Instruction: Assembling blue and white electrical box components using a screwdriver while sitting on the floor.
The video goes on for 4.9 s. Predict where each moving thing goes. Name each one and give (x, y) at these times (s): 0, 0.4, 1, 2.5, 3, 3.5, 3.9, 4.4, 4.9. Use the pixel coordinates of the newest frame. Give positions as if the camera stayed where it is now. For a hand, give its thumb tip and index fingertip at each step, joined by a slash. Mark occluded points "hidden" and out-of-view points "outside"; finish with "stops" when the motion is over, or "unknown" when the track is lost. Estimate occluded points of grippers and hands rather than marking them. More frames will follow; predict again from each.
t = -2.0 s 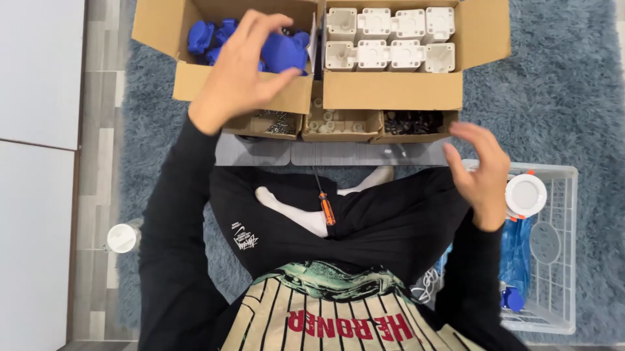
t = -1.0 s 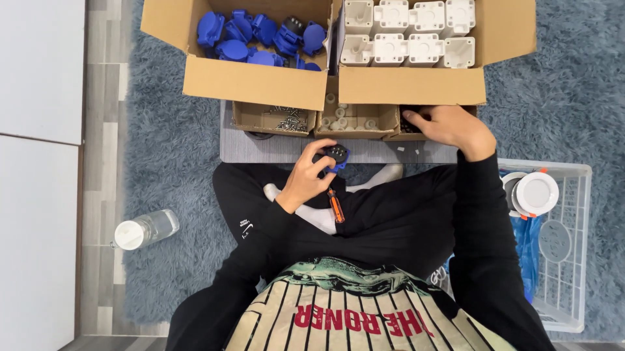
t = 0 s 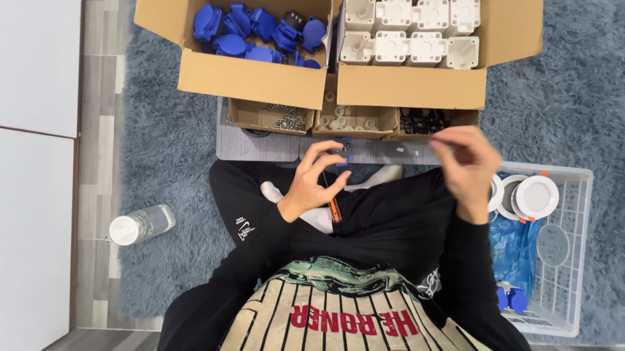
thin black gasket: (428, 142) (363, 175) (360, 178) (345, 144) (344, 146) (344, 146) (344, 147) (345, 150) (343, 153)
left hand: (347, 173)/(345, 162) (352, 177)/(356, 171) (352, 178)/(359, 171) (334, 149)/(339, 150) (334, 153)/(340, 153) (335, 153)/(338, 153) (336, 153)/(337, 155) (338, 161)/(336, 162) (348, 167)/(333, 147)
right hand: (433, 140)/(437, 136) (372, 171)/(374, 164) (365, 178)/(364, 175) (357, 148)/(356, 146) (356, 148)/(354, 147) (356, 148)/(352, 147) (358, 153)/(355, 152) (362, 156)/(356, 158) (363, 158)/(354, 158)

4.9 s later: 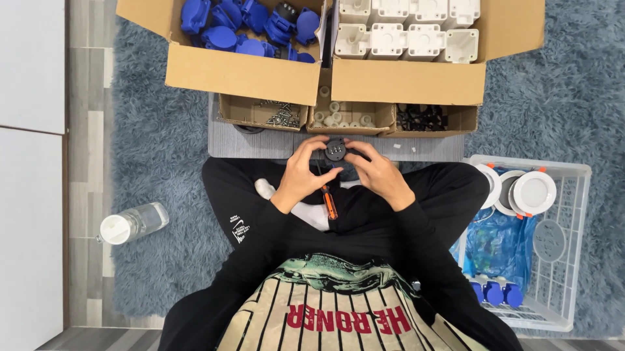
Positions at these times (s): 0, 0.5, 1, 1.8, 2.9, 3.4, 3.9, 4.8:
blue flip-lid socket with black back: (335, 151) (335, 152) (342, 167) (329, 180) (309, 177) (290, 151) (290, 153) (324, 171)
white plastic box housing: (352, 41) (352, 41) (352, 41) (352, 41) (352, 41) hidden hidden (341, 160)
thin black gasket: (335, 153) (335, 154) (342, 169) (330, 182) (310, 178) (293, 152) (293, 153) hidden
left hand: (340, 167)/(325, 147) (339, 167)/(326, 146) (342, 179)/(334, 156) (317, 173)/(323, 164) (324, 198)/(309, 156) (313, 175)/(285, 135) (312, 173)/(283, 131) (343, 190)/(322, 154)
right hand: (356, 158)/(347, 158) (350, 161)/(345, 159) (354, 155)/(350, 152) (341, 167)/(338, 165) (374, 59)/(371, 52) unknown

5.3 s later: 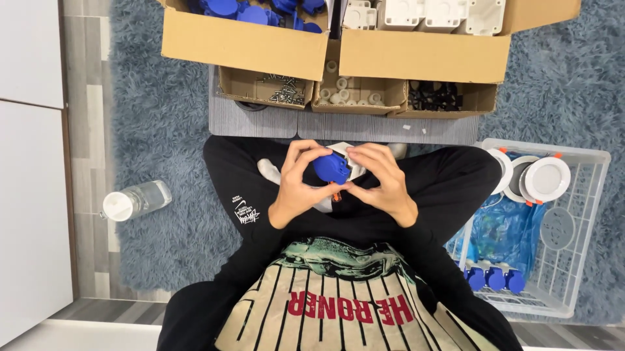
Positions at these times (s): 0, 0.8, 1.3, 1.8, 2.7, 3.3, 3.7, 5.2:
blue flip-lid socket with black back: (331, 168) (325, 176) (312, 176) (313, 187) (312, 196) (314, 198) (322, 203) (340, 222)
white plastic box housing: (347, 159) (339, 167) (320, 165) (315, 175) (317, 187) (323, 188) (330, 193) (347, 200)
small white threaded plastic cap: hidden hidden hidden hidden (361, 82) (341, 198) (347, 197) hidden
left hand: (346, 182)/(330, 149) (326, 183)/(332, 147) (328, 180)/(319, 149) (330, 195)/(318, 160) (328, 198)/(319, 172) (329, 194)/(324, 169) (340, 203)/(334, 178) (342, 212)/(363, 210)
right hand: (339, 179)/(349, 151) (338, 184)/(343, 169) (350, 132)/(356, 106) (335, 93)/(352, 100) (354, 93)/(352, 84) (345, 206)/(343, 199) (348, 203)/(348, 194) (349, 164)/(347, 190)

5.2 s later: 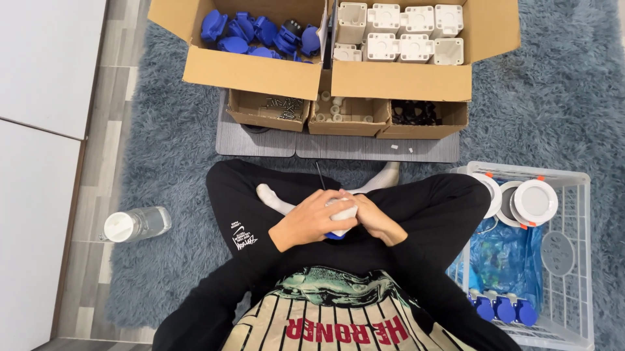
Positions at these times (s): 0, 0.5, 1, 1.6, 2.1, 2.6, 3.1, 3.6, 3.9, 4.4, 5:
blue flip-lid socket with black back: (336, 232) (322, 171) (333, 153) (339, 145) stops
white plastic box housing: (342, 212) (329, 161) (338, 147) (337, 154) stops
orange-handled screwdriver: (321, 178) (324, 186) (327, 191) (373, 191) (329, 111) (329, 104) (337, 111) (357, 118) (367, 119) (382, 118) (400, 148)
small white threaded plastic cap: hidden (344, 167) (351, 149) hidden hidden hidden hidden hidden hidden hidden hidden
small metal screw: hidden hidden hidden hidden hidden hidden hidden (279, 104) (280, 104) (282, 104) (294, 122)
left hand: (339, 227)/(356, 219) (344, 193)/(331, 154) (348, 167)/(337, 137) (348, 162)/(336, 129) (347, 159)/(334, 125) (327, 156)/(317, 133) (274, 104)/(277, 95) (283, 107)/(283, 98) (280, 103)/(284, 99) (281, 104)/(283, 99) (291, 126)/(291, 120)
right hand: (343, 183)/(342, 208) (319, 211)/(322, 203) (330, 224)/(327, 212) (390, 189)/(403, 171) (333, 112)/(350, 95) (323, 107)/(333, 93) (330, 105)/(340, 92) (383, 104)/(397, 93) (390, 104)/(403, 94) (401, 107)/(414, 97) (413, 129)/(429, 118)

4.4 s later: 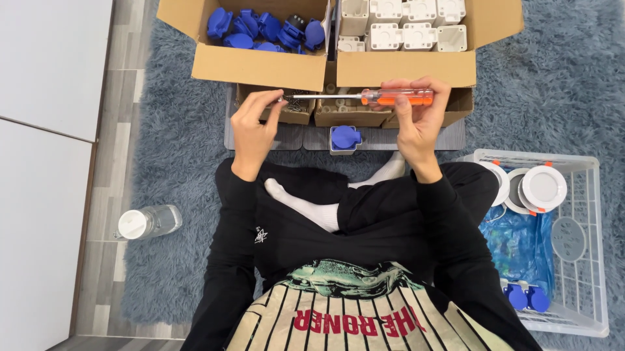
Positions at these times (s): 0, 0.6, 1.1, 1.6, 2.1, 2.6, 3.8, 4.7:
orange-handled screwdriver: (381, 97) (394, 117) (398, 138) (420, 98) (383, 93) (377, 80) (376, 86) (374, 89)
small metal screw: (283, 98) (296, 115) (309, 157) (346, 139) (344, 129) stops
left hand: (282, 99)/(285, 95) (293, 120)/(293, 115) (307, 161)/(307, 155) (337, 159)/(329, 136) (356, 154)/(339, 127) (353, 152)/(342, 133) stops
right hand: (400, 96)/(413, 85) (413, 116)/(428, 105) (406, 142)/(424, 115) (420, 97)/(461, 61) (393, 79)/(400, 68) (372, 86)/(381, 49) (346, 83)/(376, 42) (345, 88)/(370, 46)

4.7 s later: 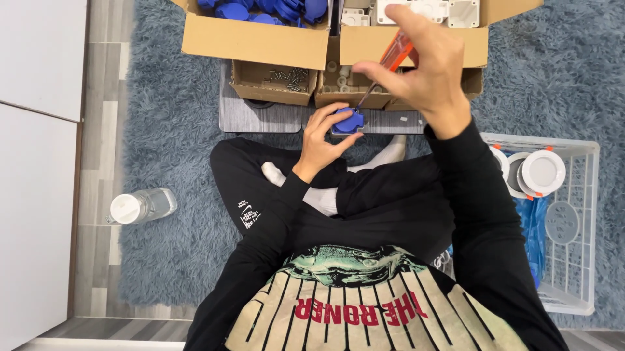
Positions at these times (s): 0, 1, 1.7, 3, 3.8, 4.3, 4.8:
orange-handled screwdriver: (390, 60) (385, 62) (386, 66) (384, 66) (329, 72) (378, 74) (383, 79)
left hand: (360, 135)/(351, 113) (359, 134)/(350, 113) (359, 135)/(350, 112) (360, 134)/(350, 111) (358, 137)/(345, 112) (288, 89)/(272, 72) (287, 80)/(284, 73)
right hand: (357, 58)/(390, 9) (388, 69)/(376, 15) (351, 57)/(378, 13) (372, 80)/(384, 27) (328, 83)/(335, 57) (390, 77)/(413, 58) (400, 81)/(425, 63)

